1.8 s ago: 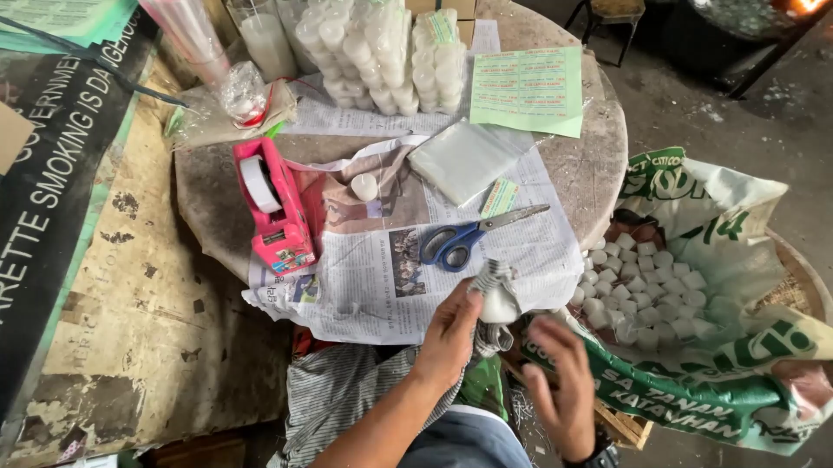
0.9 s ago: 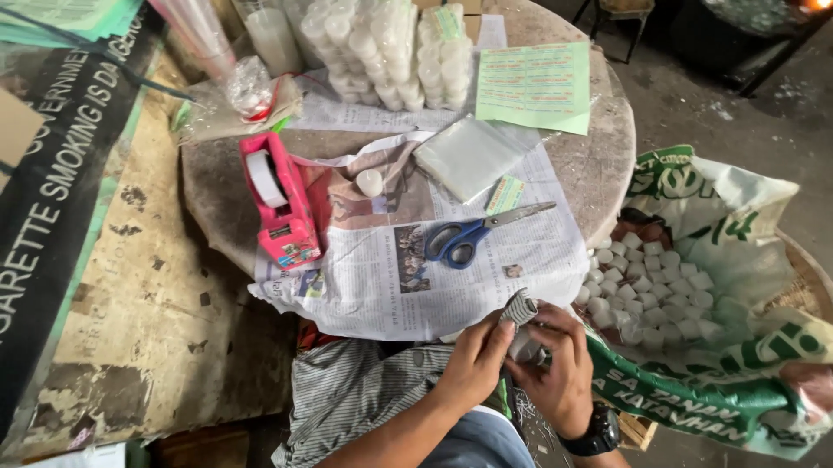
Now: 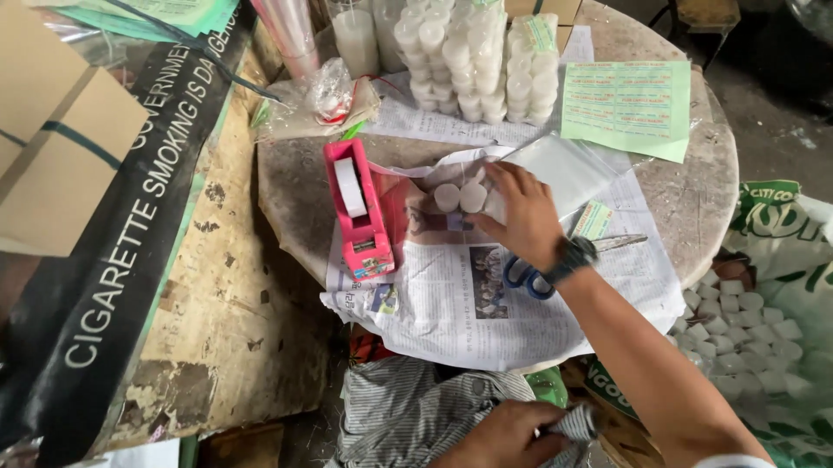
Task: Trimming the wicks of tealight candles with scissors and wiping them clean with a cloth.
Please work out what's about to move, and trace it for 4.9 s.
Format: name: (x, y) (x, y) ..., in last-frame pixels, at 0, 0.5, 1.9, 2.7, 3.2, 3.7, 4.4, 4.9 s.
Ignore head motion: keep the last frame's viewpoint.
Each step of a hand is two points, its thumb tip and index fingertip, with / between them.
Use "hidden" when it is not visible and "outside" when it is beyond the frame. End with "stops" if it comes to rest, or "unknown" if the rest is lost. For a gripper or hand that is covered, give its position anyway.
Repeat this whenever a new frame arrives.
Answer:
blue-handled scissors: (573, 256) (573, 256) (628, 272) (571, 386) (602, 419) (631, 416) (598, 426) (598, 429)
grey striped cloth: (436, 407) (466, 399) stops
white tealight candle: hidden hidden hidden (727, 341) (721, 420) (693, 424) (678, 421) (688, 414)
left hand: (567, 440)/(568, 430) (644, 338)/(631, 320) (583, 304)/(604, 271) (583, 441)/(567, 386) outside/(575, 397) (613, 462)/(596, 414) outside/(560, 433) (579, 465)/(571, 415)
right hand: (474, 220)/(484, 166) (597, 457)/(578, 416) (647, 326)/(653, 319) (723, 352)/(727, 322) (735, 444)/(726, 405) (704, 439)/(688, 408) (687, 430)/(671, 407) (708, 429)/(682, 395)

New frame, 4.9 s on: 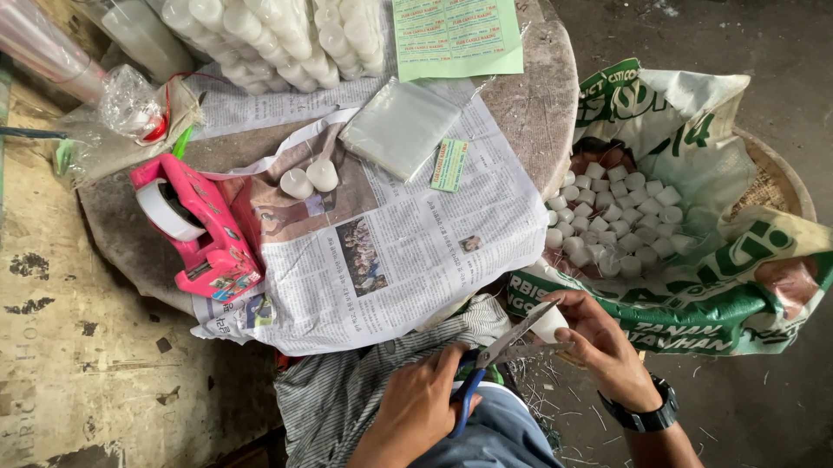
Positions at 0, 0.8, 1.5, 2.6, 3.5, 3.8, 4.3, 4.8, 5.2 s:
blue-handled scissors: (483, 363) (488, 353) (490, 355) (488, 350) (479, 347) (487, 351) (492, 347) stops
white tealight candle: (548, 322) (549, 316) (559, 307) (550, 303) (558, 295) (555, 293) (553, 303) stops
left hand: (478, 400)/(461, 358) (480, 390)/(463, 351) (483, 394)/(465, 363) (484, 387)/(462, 357) (482, 388)/(456, 358) (484, 395)/(462, 364) (488, 385)/(465, 354) (489, 391)/(466, 362) (488, 395)/(468, 363)
right hand: (561, 332)/(544, 305) (550, 335)/(560, 311) (549, 322)/(576, 295) (548, 324)/(564, 302) (559, 314)/(567, 283) (573, 309)/(571, 288) (551, 322)/(567, 304) stops

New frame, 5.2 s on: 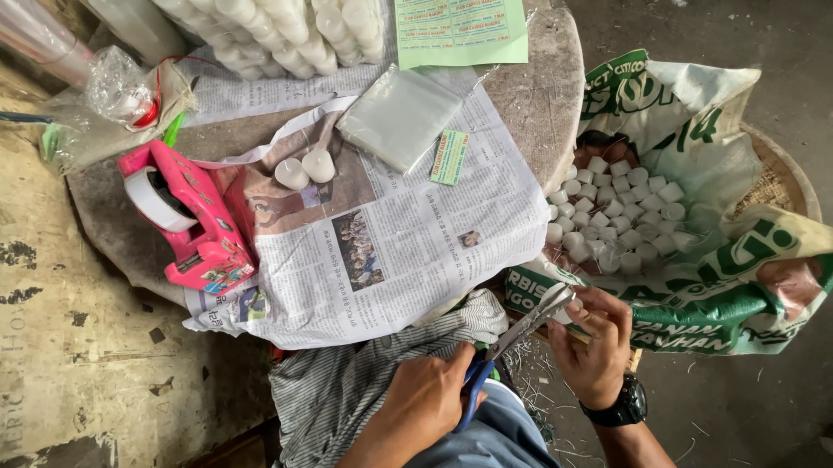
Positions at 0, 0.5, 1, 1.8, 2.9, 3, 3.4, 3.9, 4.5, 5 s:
blue-handled scissors: (495, 352) (496, 352) (498, 352) (461, 181) (447, 193) stops
grey striped cloth: (362, 377) (362, 377) (362, 377) (362, 377) (350, 395) (344, 395) (356, 394) (353, 398) stops
white tealight candle: (562, 306) (569, 302) (573, 302) (554, 310) (526, 328) (533, 328) (531, 335) (516, 342) (503, 336) (511, 348)
left hand: (487, 394)/(468, 362) (488, 394)/(469, 366) (492, 394)/(469, 360) (426, 199)/(435, 216) (491, 361)/(499, 344) (476, 358)/(484, 345) (491, 355)/(499, 335) (491, 348)/(494, 336) (487, 351)/(478, 329) (472, 339)/(465, 318)
right hand: (558, 318)/(573, 305) (571, 311)/(570, 312) (576, 310)/(578, 307) (574, 321)/(566, 298) (524, 351)/(524, 318) (546, 345)/(533, 319) (544, 339)/(525, 323) (530, 327)/(505, 321) (502, 354)/(499, 304) (504, 378)/(497, 326)

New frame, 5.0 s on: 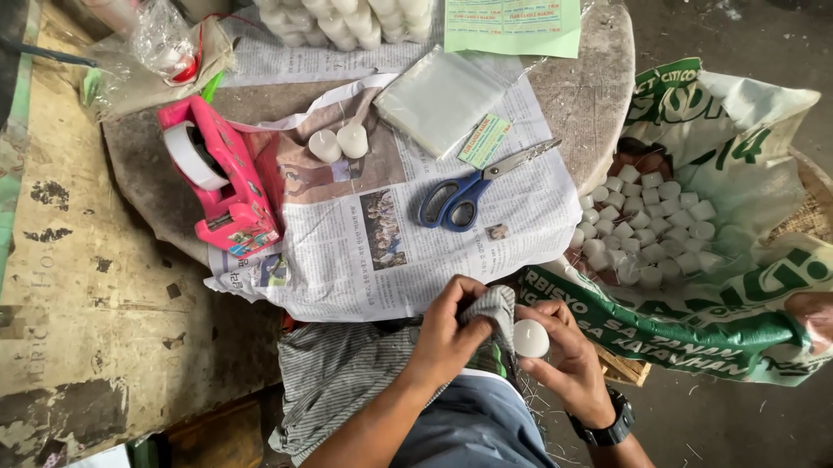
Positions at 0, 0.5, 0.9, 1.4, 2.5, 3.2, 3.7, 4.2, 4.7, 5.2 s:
blue-handled scissors: (478, 179) (478, 179) (478, 179) (478, 179) (475, 174) (472, 188) (470, 223) (490, 346) (504, 336) (513, 335)
grey striped cloth: (364, 368) (367, 369) (345, 381) (287, 408) (379, 365) stops
white tealight candle: (530, 338) (533, 341) (521, 346) (447, 229) (323, 168) stops
white tealight candle: hidden hidden hidden hidden hidden hidden (601, 204) (618, 319) (592, 331) (580, 335)
left hand: (494, 324)/(488, 303) (507, 332)/(494, 312) (492, 313)/(495, 316) (449, 351)/(449, 326) (470, 244)/(479, 220) (459, 197)/(473, 157) (454, 242)/(473, 206) (492, 414)/(492, 361) (503, 392)/(489, 331) (506, 379)/(501, 339)
right hand: (522, 365)/(519, 314) (530, 363)/(526, 318) (521, 368)/(503, 322) (424, 265)/(426, 217) (708, 212)/(721, 186) (557, 217)/(570, 201) (592, 221)/(612, 194) (617, 340)/(623, 296) (602, 346)/(590, 303) (589, 344)/(575, 311)

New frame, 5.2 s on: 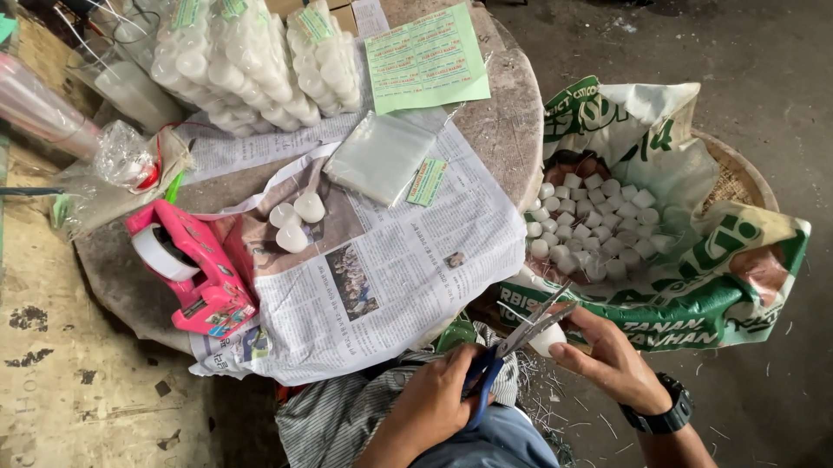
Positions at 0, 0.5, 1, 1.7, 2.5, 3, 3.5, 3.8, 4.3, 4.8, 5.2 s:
blue-handled scissors: (500, 354) (473, 360) (483, 359) (479, 365) (481, 361) (481, 360) (479, 363) (480, 365) (483, 364) stops
white tealight candle: (547, 337) (551, 328) (534, 327) (534, 318) (533, 318) (535, 318) (531, 320) (536, 320) (543, 318) (549, 316) (550, 315)
left hand: (493, 394)/(481, 358) (469, 395)/(457, 345) (452, 400)/(461, 348) (446, 400)/(459, 364) (460, 403)/(462, 360) (467, 401)/(462, 362) (451, 402)/(458, 368) (452, 404)/(461, 368) (468, 400)/(463, 376) (463, 403)/(466, 382) (480, 403)/(469, 379)
right hand: (554, 342)/(539, 316) (572, 332)/(544, 309) (549, 349)/(538, 316) (537, 337)/(542, 313) (542, 333)/(537, 304) (537, 335)/(539, 301) (534, 338)/(535, 309) (533, 341)/(541, 316) (533, 335)/(555, 313) (544, 327)/(565, 312) (544, 322)/(566, 310)

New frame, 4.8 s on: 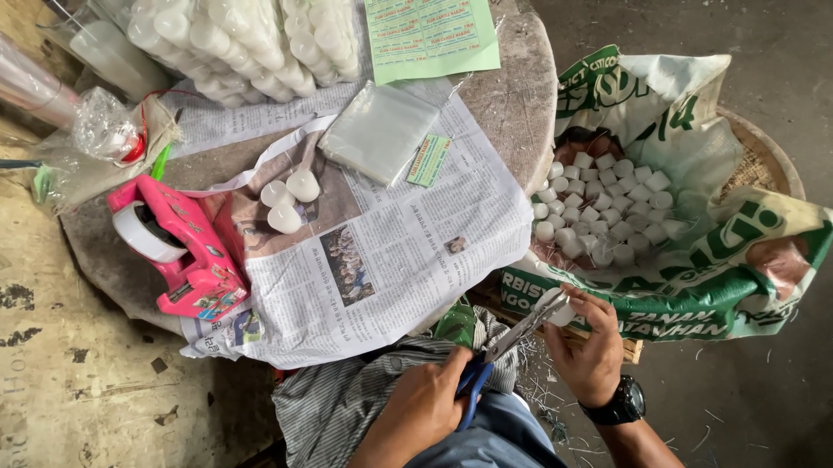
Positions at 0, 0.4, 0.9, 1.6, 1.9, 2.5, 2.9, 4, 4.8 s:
blue-handled scissors: (491, 356) (491, 353) (453, 268) (434, 201) stops
grey striped cloth: (354, 387) (354, 387) (354, 387) (359, 390) (350, 399) (354, 396) (358, 402) stops
white tealight candle: (557, 308) (558, 307) (561, 297) (547, 306) (543, 309) (516, 358) (531, 338) hidden hidden
left hand: (463, 393)/(466, 372) (480, 394)/(469, 369) (430, 313)/(428, 269) (502, 331)/(502, 319) (473, 358)/(471, 339) (491, 314)/(484, 284) (492, 331)/(488, 309) (502, 353)/(507, 351) (506, 354)/(507, 331)
right hand: (551, 318)/(574, 305) (551, 314)/(576, 304) (559, 317)/(583, 281) (549, 326)/(562, 284) (540, 329)/(558, 284) (525, 371)/(514, 302) (544, 349)/(526, 298) (540, 339)/(518, 316) (542, 335)/(534, 318)

